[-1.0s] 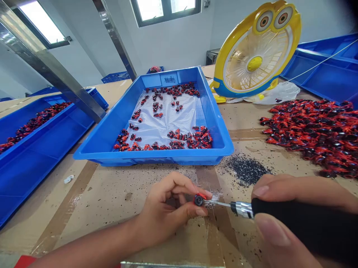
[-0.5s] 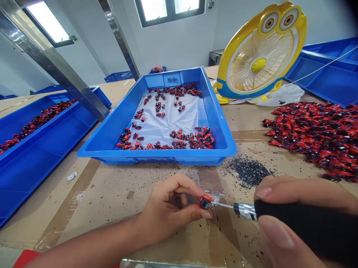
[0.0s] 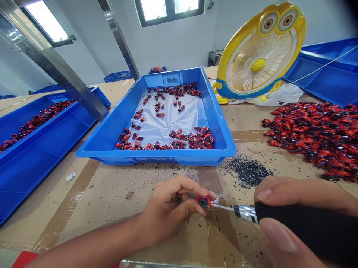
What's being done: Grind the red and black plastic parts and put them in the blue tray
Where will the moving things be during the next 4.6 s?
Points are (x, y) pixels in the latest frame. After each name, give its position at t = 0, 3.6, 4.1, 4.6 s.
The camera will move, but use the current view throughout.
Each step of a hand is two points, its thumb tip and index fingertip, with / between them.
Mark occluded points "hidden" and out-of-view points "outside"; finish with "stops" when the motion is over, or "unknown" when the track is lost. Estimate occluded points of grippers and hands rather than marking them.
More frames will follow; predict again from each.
black rotary grinding tool: (299, 226) hidden (289, 228) (295, 196)
red and black plastic part: (204, 202) (206, 205) (206, 203) (205, 166)
left hand: (204, 204)/(203, 198) (213, 217)/(208, 203) (210, 213)/(205, 203) (206, 173)/(210, 171)

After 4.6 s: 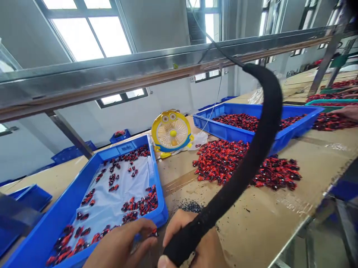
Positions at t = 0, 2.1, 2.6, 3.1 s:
black rotary grinding tool: (193, 234) hidden hidden (208, 246)
left hand: (155, 243)/(159, 237) (135, 197)/(135, 196) (132, 190)/(135, 192) (123, 241)/(135, 260)

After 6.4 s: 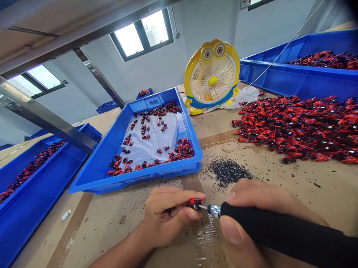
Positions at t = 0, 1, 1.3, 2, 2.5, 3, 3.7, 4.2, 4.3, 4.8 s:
black rotary grinding tool: (270, 229) (283, 227) (279, 226) (277, 226) (276, 226) (275, 226) (278, 228) (275, 227) stops
left hand: (204, 216)/(209, 200) (205, 220)/(208, 200) (207, 221)/(209, 200) (208, 223)/(209, 201) stops
right hand: (225, 205)/(229, 205) (211, 200)/(232, 186) (216, 204)/(231, 193) (206, 202)/(227, 189) (219, 205)/(229, 202) (221, 207)/(231, 202) (222, 209)/(233, 205) (222, 212)/(233, 210) stops

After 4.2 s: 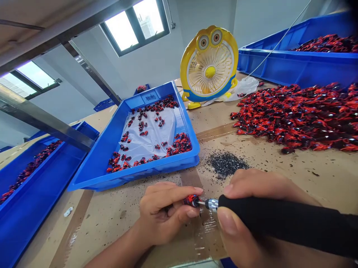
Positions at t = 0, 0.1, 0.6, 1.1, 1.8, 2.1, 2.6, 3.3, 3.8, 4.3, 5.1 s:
black rotary grinding tool: (270, 217) (270, 217) (270, 219) (270, 219) (276, 220) (283, 217) (289, 216) (276, 221) (270, 226) (268, 224) (263, 223)
left hand: (206, 215)/(207, 195) (206, 216)/(207, 195) (205, 214)/(205, 194) (205, 214)/(207, 195) (203, 205)/(205, 190) (198, 204)/(206, 191) (192, 202)/(204, 192) (206, 216)/(205, 194) stops
right hand: (217, 204)/(228, 202) (216, 205)/(227, 201) (215, 203)/(227, 203) (216, 200)/(226, 200) (197, 193)/(220, 181) (200, 197)/(227, 182) (235, 202)/(245, 196) (216, 207)/(227, 202) (194, 217)/(217, 205) (216, 208)/(227, 211) (196, 204)/(214, 195)

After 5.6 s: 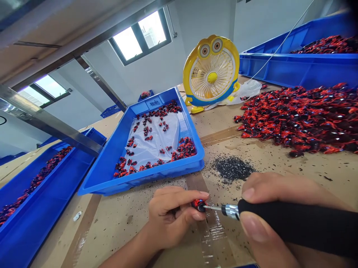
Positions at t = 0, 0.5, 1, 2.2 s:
black rotary grinding tool: (286, 222) (290, 223) (281, 225) (283, 231)
right hand: (211, 207)/(234, 197) (205, 212)/(228, 199) (209, 210)/(230, 200) (235, 208)/(244, 213)

